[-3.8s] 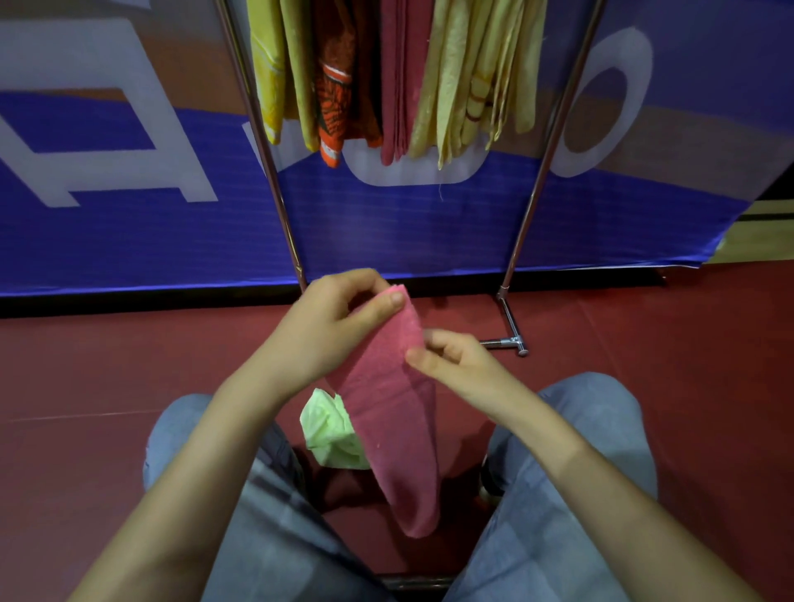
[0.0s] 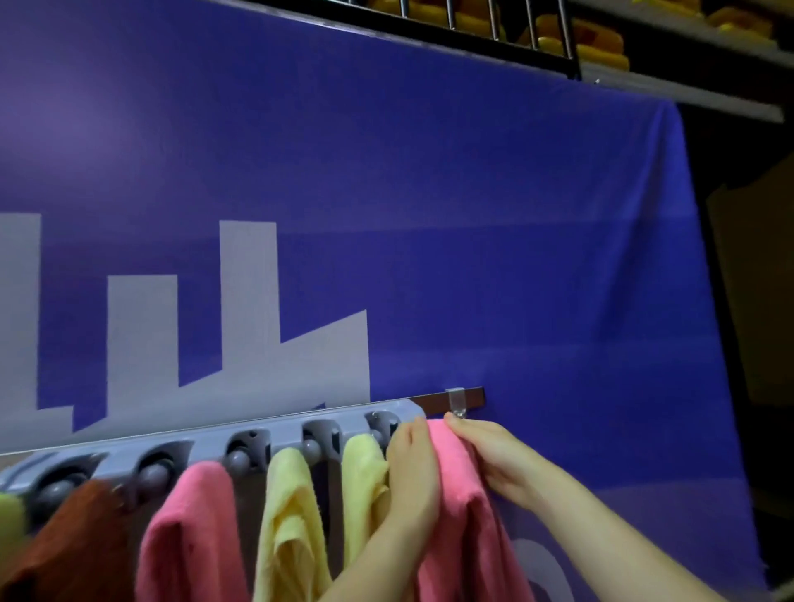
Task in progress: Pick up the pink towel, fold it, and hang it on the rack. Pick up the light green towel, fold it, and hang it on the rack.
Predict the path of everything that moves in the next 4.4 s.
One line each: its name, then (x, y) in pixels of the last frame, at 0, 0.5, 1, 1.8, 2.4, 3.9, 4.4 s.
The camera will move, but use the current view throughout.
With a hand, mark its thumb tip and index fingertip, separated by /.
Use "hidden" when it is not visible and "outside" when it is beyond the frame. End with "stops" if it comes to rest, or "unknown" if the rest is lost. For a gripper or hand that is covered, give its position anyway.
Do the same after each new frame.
pink towel: (465, 521) (454, 510) (456, 558) hidden hidden hidden hidden
left hand: (416, 419)/(434, 423) (402, 409)/(418, 425) (408, 425)/(389, 450) outside unknown
right hand: (439, 419)/(422, 435) (421, 412)/(417, 435) (446, 455)/(452, 471) outside unknown

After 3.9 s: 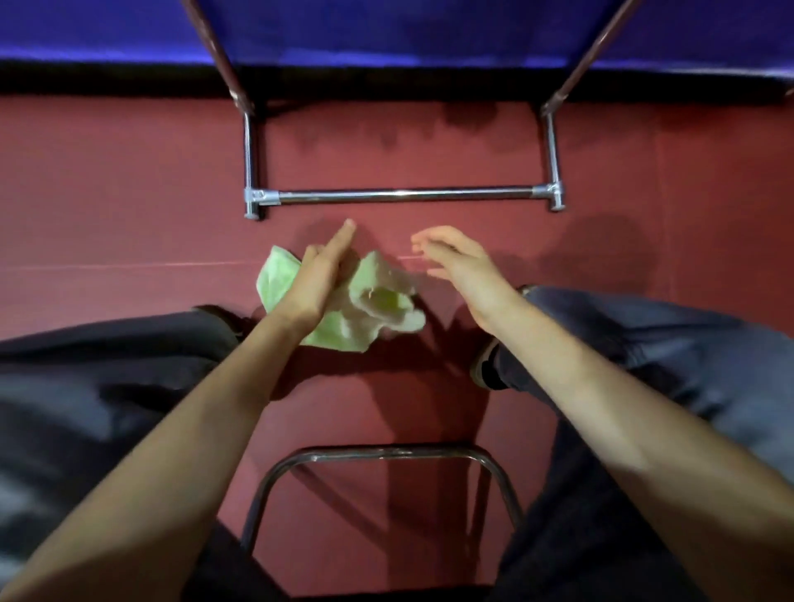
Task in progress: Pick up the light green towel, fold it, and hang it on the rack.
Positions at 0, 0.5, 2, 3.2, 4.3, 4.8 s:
light green towel: (354, 304) outside outside outside outside outside
left hand: (356, 216)/(332, 266) (302, 466)/(279, 596) outside unknown
right hand: (420, 242)/(403, 240) (383, 425)/(363, 477) outside outside (575, 431)/(642, 489) (488, 484)/(474, 519)

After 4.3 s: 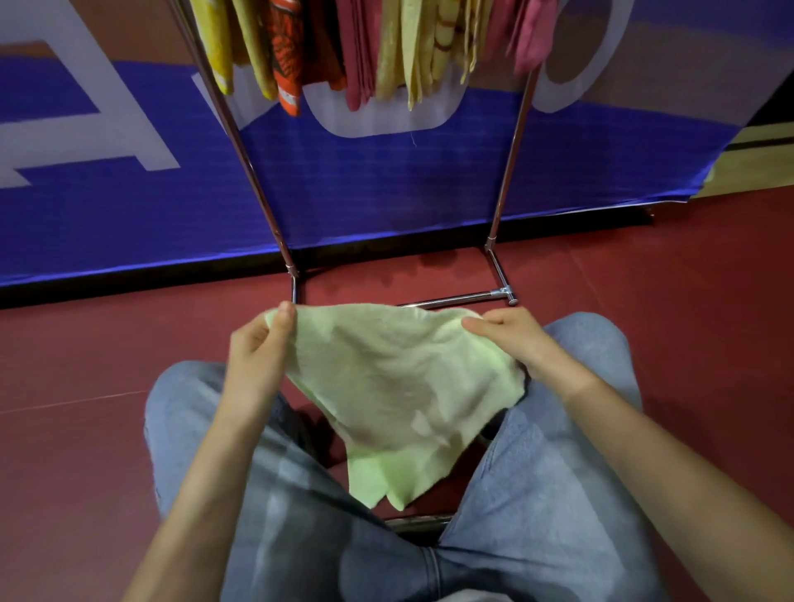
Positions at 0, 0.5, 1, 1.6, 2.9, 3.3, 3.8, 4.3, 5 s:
light green towel: (395, 387) (398, 401) (376, 414) (389, 420) (387, 432) (396, 423) (390, 419) (409, 415) (406, 409)
left hand: (285, 296)/(303, 330) (388, 340)/(400, 321) (377, 347)/(392, 355) (383, 368)/(398, 377) (352, 386)/(335, 405) (368, 428)/(343, 428) (331, 395)/(330, 391) (396, 395)/(392, 390) (362, 372)/(364, 366)
right hand: (458, 324)/(488, 335) (403, 313)/(397, 320) (390, 320)/(379, 311) (391, 357)/(403, 363) (430, 394)/(444, 399) (449, 365)/(459, 374) (464, 368)/(470, 371) (445, 345)/(454, 353) (473, 334)/(474, 320)

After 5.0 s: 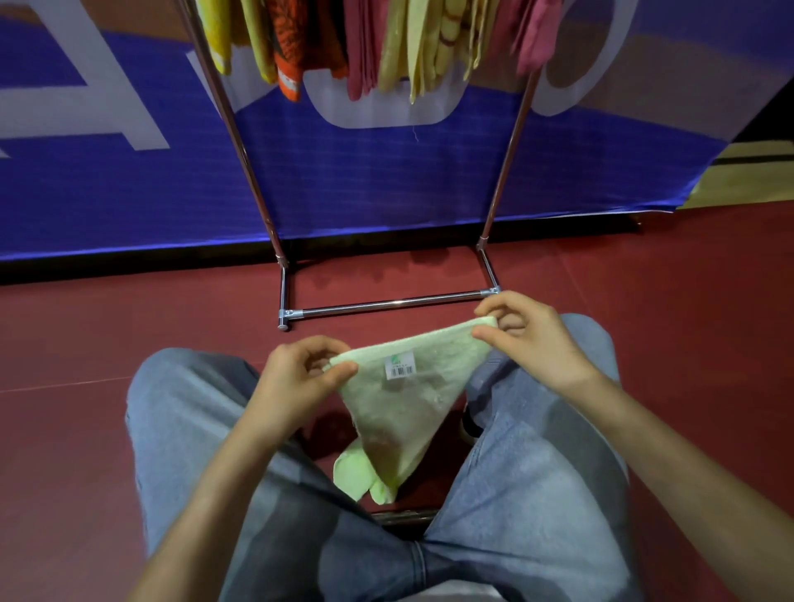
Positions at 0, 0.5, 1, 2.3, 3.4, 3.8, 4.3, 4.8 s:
light green towel: (399, 403) (402, 348) (392, 299) (393, 380) (386, 325) (333, 212) (386, 348) (374, 369)
left hand: (356, 364)/(358, 359) (343, 306)/(345, 304) (296, 219)/(311, 205) (388, 333)/(401, 317) (398, 229)/(380, 249) outside (348, 258)/(349, 269) (412, 203)/(379, 271)
right hand: (468, 331)/(471, 317) (463, 233)/(460, 213) (470, 187)/(478, 171) (431, 283)/(378, 318) (373, 279)/(373, 287) (389, 297)/(379, 314) (381, 304)/(389, 326) (402, 326)/(407, 350)

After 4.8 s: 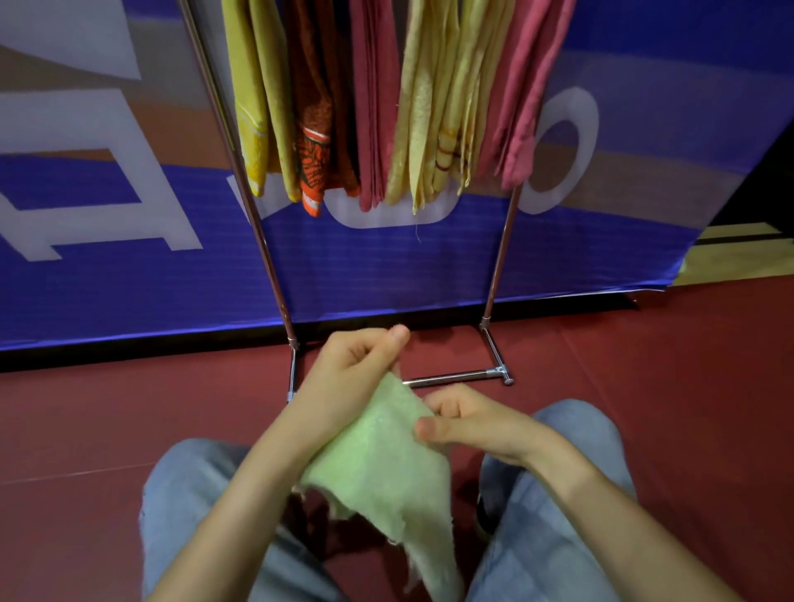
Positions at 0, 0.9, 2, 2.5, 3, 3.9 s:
light green towel: (385, 472) (460, 436) hidden hidden hidden outside
left hand: (416, 322)/(389, 379) (440, 320)/(462, 368) unknown
right hand: (409, 430)/(414, 450) (438, 352)/(423, 367) unknown

